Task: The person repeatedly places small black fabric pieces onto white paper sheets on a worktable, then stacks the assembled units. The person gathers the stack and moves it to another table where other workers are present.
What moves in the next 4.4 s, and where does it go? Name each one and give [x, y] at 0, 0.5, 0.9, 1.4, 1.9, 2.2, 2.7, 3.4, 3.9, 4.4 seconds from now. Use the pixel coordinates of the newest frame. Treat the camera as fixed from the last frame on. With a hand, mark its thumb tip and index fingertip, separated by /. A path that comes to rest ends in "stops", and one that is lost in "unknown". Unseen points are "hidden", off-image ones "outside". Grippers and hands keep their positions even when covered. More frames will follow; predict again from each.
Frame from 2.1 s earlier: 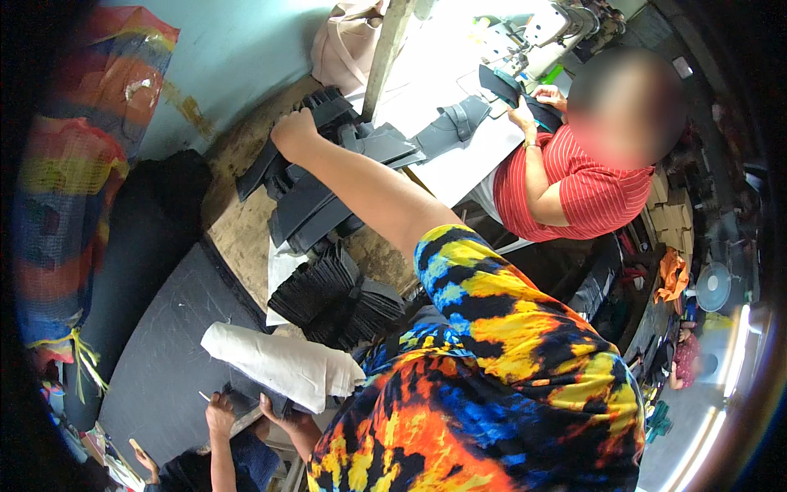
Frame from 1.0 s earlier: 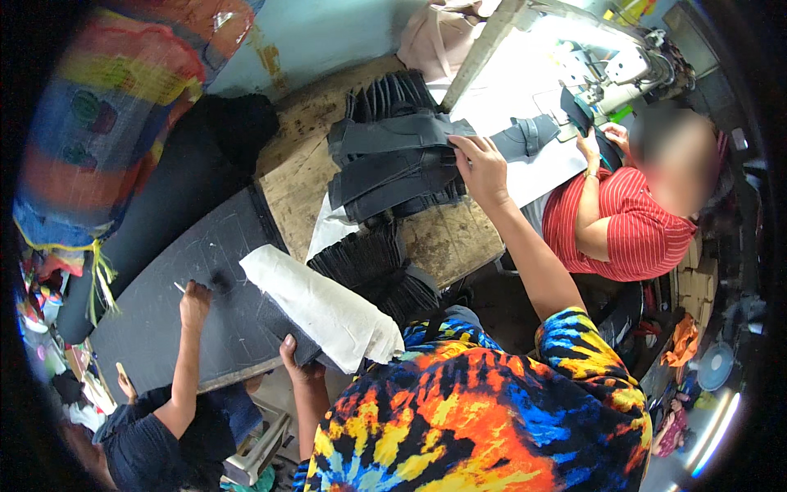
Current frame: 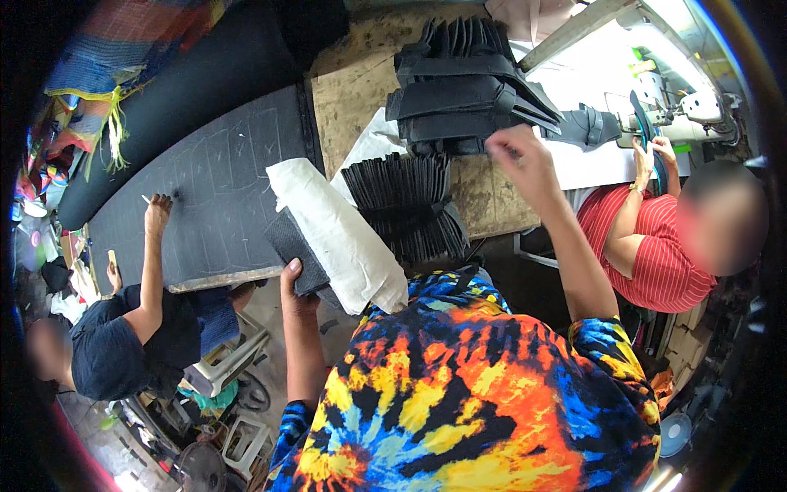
bunch of folded white sheets and black rectangles: [330, 239] [334, 233] [314, 250] [395, 199] [378, 207] [365, 228] [347, 262] [361, 254] hidden hidden
tied fan-shaped bundle of black pieces: [406, 207] [406, 207] [398, 206] [427, 205] [416, 191] [399, 194] [367, 227] [388, 215] [371, 206] [424, 202]
loose white cloth: [373, 145] [373, 145] [373, 145] [373, 145] [373, 145] [373, 145] [373, 145] [359, 150] [308, 150] [323, 180]
left hand: [293, 262]/[305, 239] [293, 256]/[305, 234] [269, 268]/[290, 242] [389, 212]/[353, 189] [359, 228]/[348, 210] [354, 264]/[346, 235] [343, 292]/[340, 278] [350, 281]/[342, 266] [372, 192]/[345, 202] [359, 203]/[325, 204]
right hand: [498, 145]/[494, 136] [454, 199]/[450, 196] [447, 205]/[446, 195] [441, 201]/[442, 181] [409, 235]/[431, 186] [407, 242]/[409, 171] [378, 262]/[377, 209] [371, 180]/[373, 167] [368, 208]/[356, 180] [372, 127]/[347, 103]

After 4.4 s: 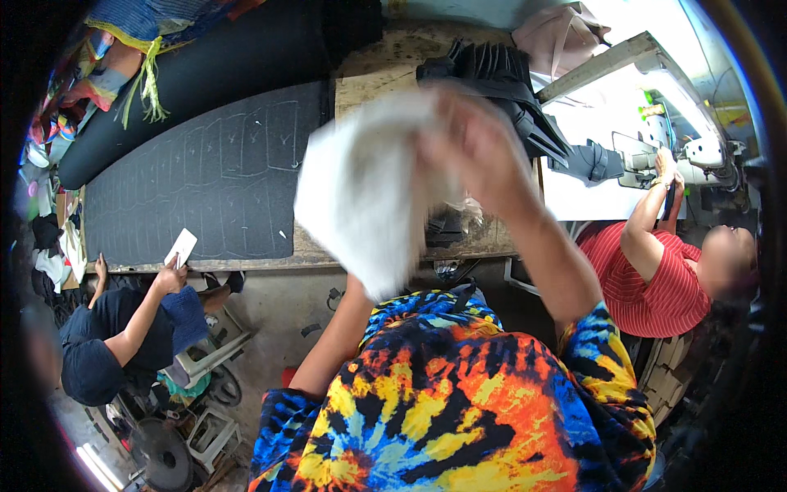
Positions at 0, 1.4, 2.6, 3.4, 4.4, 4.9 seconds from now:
tied fan-shaped bundle of black pieces: [440, 224] [414, 231] hidden hidden hidden hidden
loose white cloth: [366, 191] [373, 124] hidden hidden hidden hidden
left hand: [378, 217]/[339, 212] [383, 238]/[381, 233] [457, 298]/[464, 283] [521, 342]/[521, 334] [578, 297]/[574, 297] [614, 334]/[615, 343]
right hand: [426, 145]/[403, 114] [414, 193]/[419, 158] [517, 367]/[524, 361] [452, 403]/[449, 408] [562, 380]/[557, 386] [575, 400]/[569, 422]

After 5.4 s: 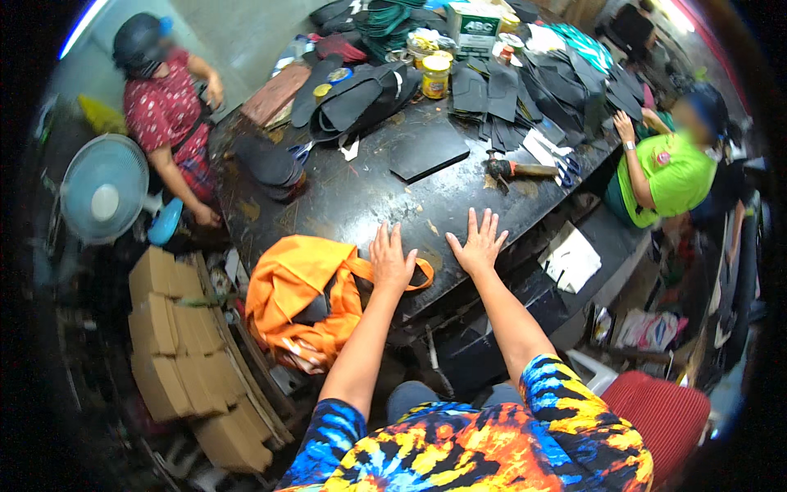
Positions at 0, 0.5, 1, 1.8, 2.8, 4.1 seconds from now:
left hand: [414, 253]/[395, 225] [418, 257]/[401, 230] [419, 262]/[403, 234] [406, 281]/[388, 258] [399, 271]/[377, 249] [347, 255]/[334, 247]
right hand: [448, 237]/[473, 209] [449, 241]/[475, 214] [447, 245]/[473, 217] [457, 253]/[443, 229] [456, 245]/[445, 220] [511, 203]/[513, 178]

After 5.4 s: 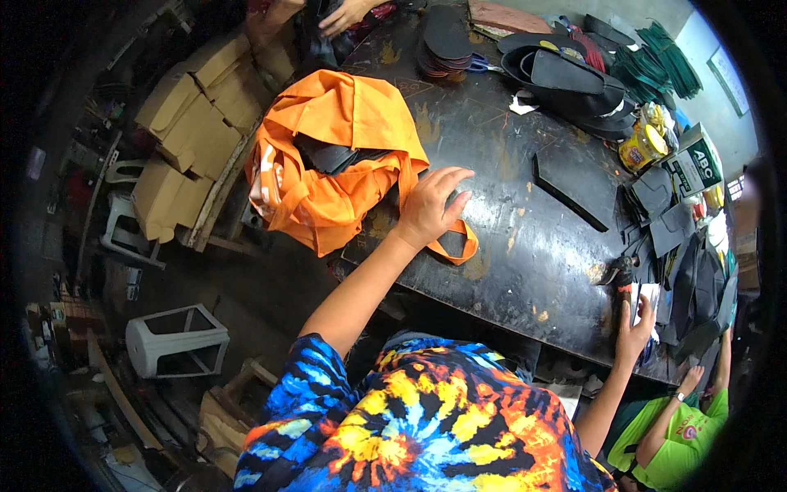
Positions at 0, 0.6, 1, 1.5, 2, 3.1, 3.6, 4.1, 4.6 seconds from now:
small stack of black fabric squares: [330, 156] [330, 156] [353, 141] [367, 143] [384, 129] [567, 245] [555, 259] [554, 232] [546, 230]
orange rubber band: hidden hidden [345, 138] [343, 136] [338, 122] [567, 236] [628, 231] [619, 223] [619, 223]
left hand: [471, 195]/[472, 174] [333, 124]/[335, 97] [349, 148]/[337, 84] [353, 157]/[335, 121] [333, 116]/[338, 90] [554, 251]/[551, 232] [545, 255]/[540, 241] [543, 232]/[538, 222] [489, 195]/[486, 164]
right hand: [629, 305]/[642, 296] [489, 246]/[487, 219] [432, 232]/[428, 209] [514, 214]/[519, 184] [551, 287]/[560, 268] [573, 254]/[584, 248] [625, 233]/[623, 233] [605, 239]/[609, 232] [565, 278]/[570, 268]

